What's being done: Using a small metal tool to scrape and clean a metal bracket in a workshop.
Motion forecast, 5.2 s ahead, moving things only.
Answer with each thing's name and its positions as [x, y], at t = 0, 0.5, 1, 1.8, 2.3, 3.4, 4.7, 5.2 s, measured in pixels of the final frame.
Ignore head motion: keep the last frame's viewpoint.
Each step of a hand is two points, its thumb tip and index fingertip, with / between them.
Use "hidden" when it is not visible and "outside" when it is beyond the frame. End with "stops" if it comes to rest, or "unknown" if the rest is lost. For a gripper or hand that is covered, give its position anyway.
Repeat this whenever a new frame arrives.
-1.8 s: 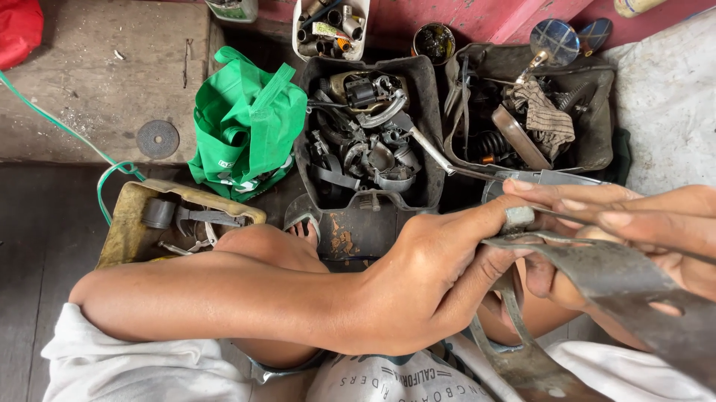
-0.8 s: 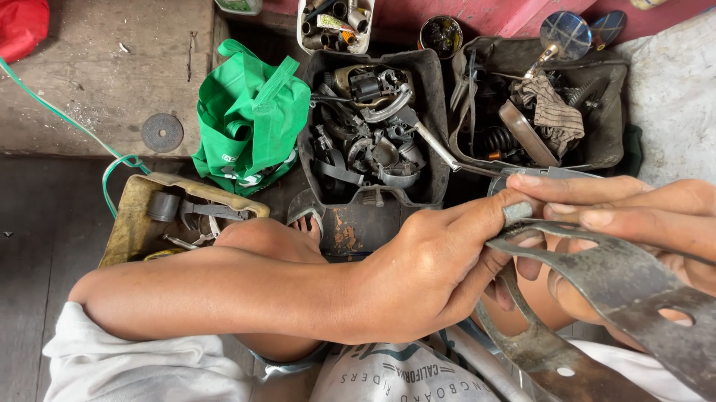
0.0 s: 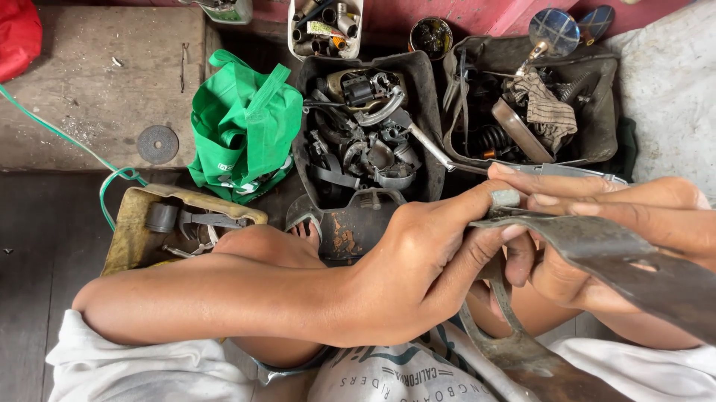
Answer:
curved slotted metal bracket: [587, 248] [590, 250] [585, 249] [589, 245] [576, 258] [573, 244] [573, 266] [577, 269]
thin metal scraper blade: [543, 214] [572, 222] [537, 218] [545, 217] [577, 221] [574, 217] [557, 227] [587, 216]
left hand: [499, 236]/[522, 220] [507, 241]/[522, 238] [501, 241]/[526, 218] [508, 240]/[527, 223] [491, 237]/[516, 224] [499, 241]/[527, 222] [516, 279]/[520, 288] [522, 281]/[523, 303]
right hand: [515, 237]/[511, 184] [528, 252]/[524, 185] [548, 273]/[518, 213] [555, 243]/[551, 211] [563, 292]/[554, 216] [543, 249]/[534, 208] [570, 218]/[619, 175] [567, 225]/[601, 158]

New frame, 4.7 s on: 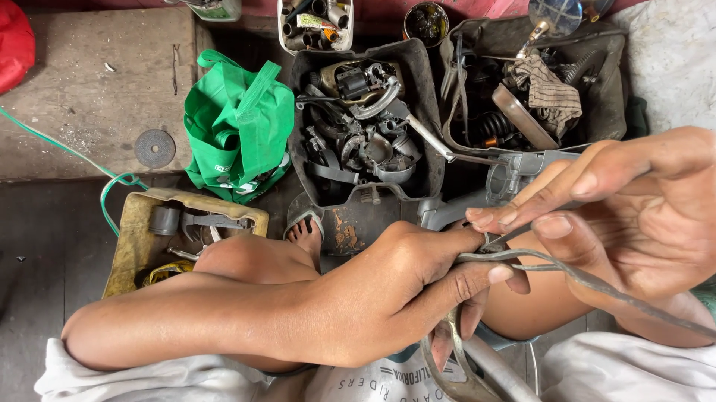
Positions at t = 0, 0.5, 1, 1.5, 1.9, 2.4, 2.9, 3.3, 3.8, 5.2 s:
curved slotted metal bracket: [548, 268] [551, 271] [549, 269] [554, 279] [551, 271] [549, 271] [543, 269] [541, 272] [540, 266] [527, 281]
thin metal scraper blade: [537, 224] [570, 212] [565, 214] [543, 230] [564, 233] [495, 249] [487, 252] [481, 253] stops
left hand: [488, 283]/[498, 290] [493, 286]/[499, 307] [493, 282]/[492, 308] [493, 292]/[490, 315] [495, 283]/[484, 320] [490, 285]/[475, 317] [487, 284]/[469, 315] [482, 281]/[468, 312] [483, 275]/[469, 310] [475, 286]/[462, 316]
right hand: [551, 215]/[597, 169] [550, 221]/[580, 151] [534, 238]/[596, 104] [539, 230]/[551, 203] [542, 264]/[541, 241] [566, 256]/[513, 240] [549, 225]/[516, 241] [503, 247]/[513, 230] [542, 277]/[503, 242] [490, 252]/[509, 235]

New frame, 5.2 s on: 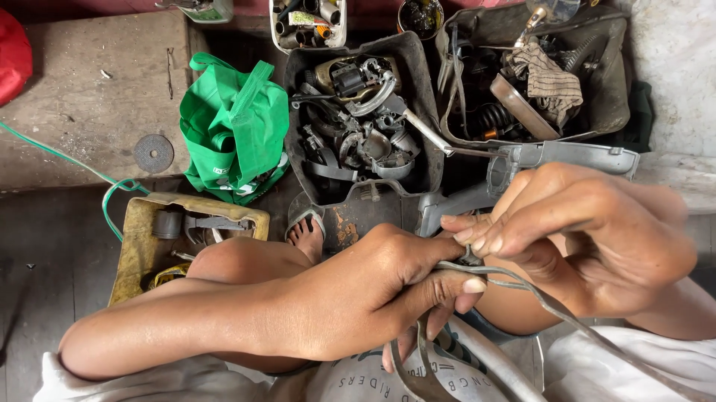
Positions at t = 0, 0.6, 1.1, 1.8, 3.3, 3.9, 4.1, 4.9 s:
curved slotted metal bracket: [520, 281] [519, 290] [519, 301] [522, 286] [519, 286] [516, 307] [515, 311] [506, 314]
thin metal scraper blade: [470, 254] [471, 256] [474, 258] [539, 258] [538, 260] [538, 249] [560, 234] [547, 273]
left hand: [466, 288]/[455, 318] [464, 288]/[457, 315] [468, 293]/[441, 320] [459, 287]/[453, 311] [464, 285]/[443, 319] [463, 291]/[443, 314] [468, 293]/[446, 310] [466, 284]/[454, 293]
right hand: [482, 251]/[500, 235] [476, 253]/[503, 241] [484, 246]/[508, 245] [504, 254]/[509, 248] [496, 253]/[520, 253] [508, 245]/[528, 241] [531, 231]/[532, 237] [505, 256]/[520, 254]

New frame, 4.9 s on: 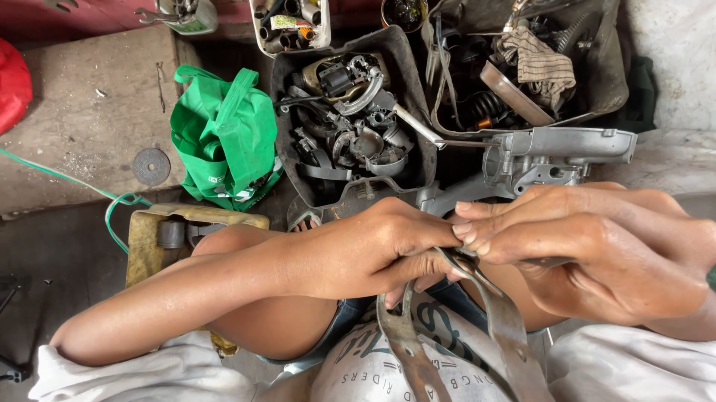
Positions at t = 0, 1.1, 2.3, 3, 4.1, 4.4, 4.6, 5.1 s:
curved slotted metal bracket: [492, 304] [516, 284] [517, 280] [510, 282] [497, 305] [482, 321] [475, 333] [463, 344]
thin metal scraper blade: [531, 261] [508, 244] [525, 226] [466, 250] [518, 236] [534, 241] [530, 241] [545, 274]
left hand: [452, 275]/[442, 285] [460, 284]/[443, 314] [458, 282]/[440, 316] [450, 284]/[431, 317] [448, 288]/[438, 309] [444, 297]/[445, 313] [419, 284]/[447, 280] [424, 289]/[459, 279]
right hand: [491, 246]/[502, 243] [489, 245]/[495, 238] [502, 242]/[507, 222] [512, 244]/[503, 230] [506, 231]/[509, 226] [502, 239]/[507, 241] [488, 241]/[500, 233] [506, 251]/[506, 262]

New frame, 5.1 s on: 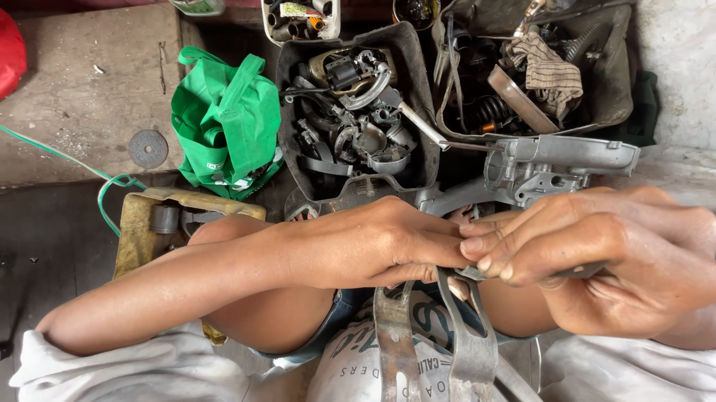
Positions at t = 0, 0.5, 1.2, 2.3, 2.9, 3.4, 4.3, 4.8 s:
curved slotted metal bracket: [470, 341] [463, 360] [462, 361] [436, 281] [437, 274] [434, 281] [444, 285] [440, 301]
thin metal scraper blade: [559, 272] [602, 268] [644, 259] [508, 186] [490, 224] [527, 237] [529, 252] [491, 258]
left hand: [431, 284]/[468, 275] [463, 273]/[482, 278] [470, 293]/[494, 288] [401, 252]/[433, 232] [392, 254]/[413, 227] [385, 264]/[401, 219] [398, 280]/[404, 248] [398, 282]/[409, 240]
right hand: [518, 248]/[520, 259] [668, 263]/[632, 253] [683, 247]/[672, 233] [493, 195]/[512, 161] [509, 278]/[510, 206] [599, 276]/[562, 244] [571, 275]/[546, 252] [513, 268]/[502, 261]

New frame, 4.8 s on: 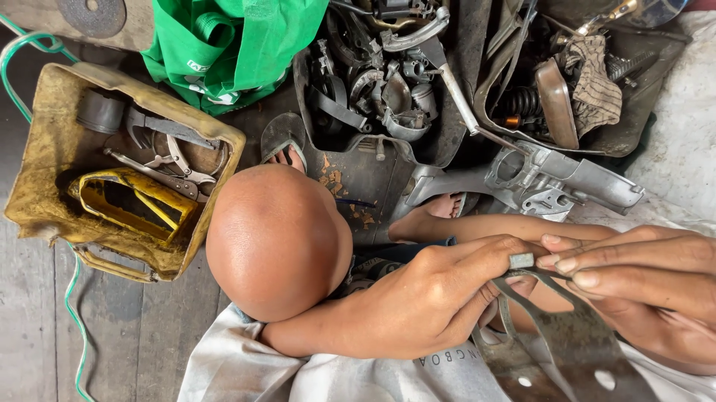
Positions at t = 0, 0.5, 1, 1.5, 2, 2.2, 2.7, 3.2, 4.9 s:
curved slotted metal bracket: [565, 337] [551, 358] [557, 358] [549, 358] [539, 367] [540, 367] [540, 363] [537, 358] [533, 366]
thin metal scraper blade: [554, 275] [567, 297] [570, 304] [554, 297] [555, 315] [554, 314] [558, 310] [556, 306] hidden
left hand: [488, 292]/[533, 259] [477, 295]/[534, 268] [475, 301]/[539, 268] [473, 295]/[532, 267] [498, 311]/[540, 285] [514, 313]/[546, 287] [479, 297]/[542, 275] [479, 299]/[534, 275] [471, 306]/[530, 279]
right hand: [574, 290]/[569, 283] [617, 342]/[590, 313] [598, 368]/[578, 333] [586, 369]/[575, 332] [573, 356]/[556, 314] [556, 360]/[555, 313] [587, 377]/[575, 346] [576, 362]/[564, 318] unknown

